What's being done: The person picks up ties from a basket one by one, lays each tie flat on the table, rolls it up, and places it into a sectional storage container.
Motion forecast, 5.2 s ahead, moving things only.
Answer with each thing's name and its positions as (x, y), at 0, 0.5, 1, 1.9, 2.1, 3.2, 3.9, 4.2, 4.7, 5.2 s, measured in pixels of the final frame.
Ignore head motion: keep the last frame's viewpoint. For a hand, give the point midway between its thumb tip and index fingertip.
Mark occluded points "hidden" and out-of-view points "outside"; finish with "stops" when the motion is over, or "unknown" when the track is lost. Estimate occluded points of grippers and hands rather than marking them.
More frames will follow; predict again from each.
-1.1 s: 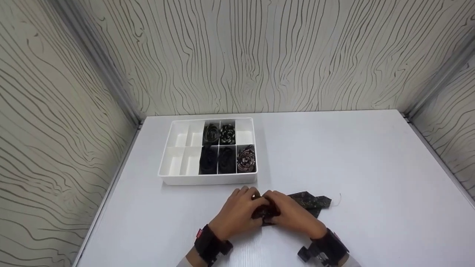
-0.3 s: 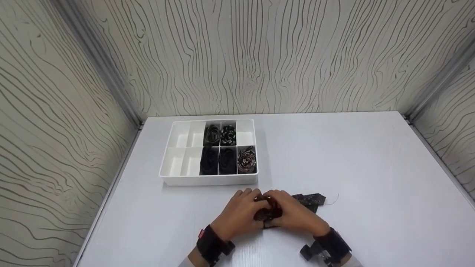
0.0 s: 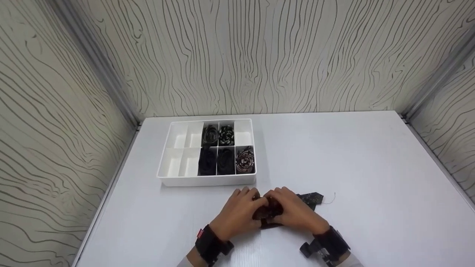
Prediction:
dark brown patterned tie: (270, 210) (266, 212) (265, 211) (268, 214) (269, 213) (263, 210) (258, 201) (257, 203) (254, 197) (236, 142)
left hand: (271, 219) (266, 216) (270, 220) (271, 220) (272, 218) (269, 205) (267, 205) (266, 206) (261, 203) (243, 150)
right hand: (269, 217) (272, 212) (271, 217) (269, 215) (271, 216) (271, 211) (267, 203) (267, 209) (267, 196) (259, 178)

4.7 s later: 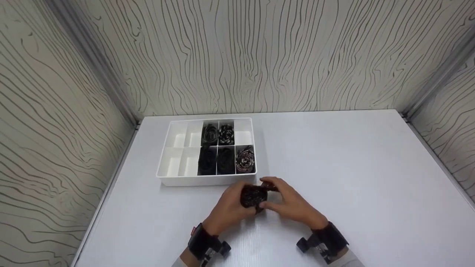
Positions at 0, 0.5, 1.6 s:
dark brown patterned tie: (254, 197) (236, 142) (244, 122)
left hand: (262, 203) (243, 150) (245, 127)
right hand: (267, 196) (259, 177) (257, 183)

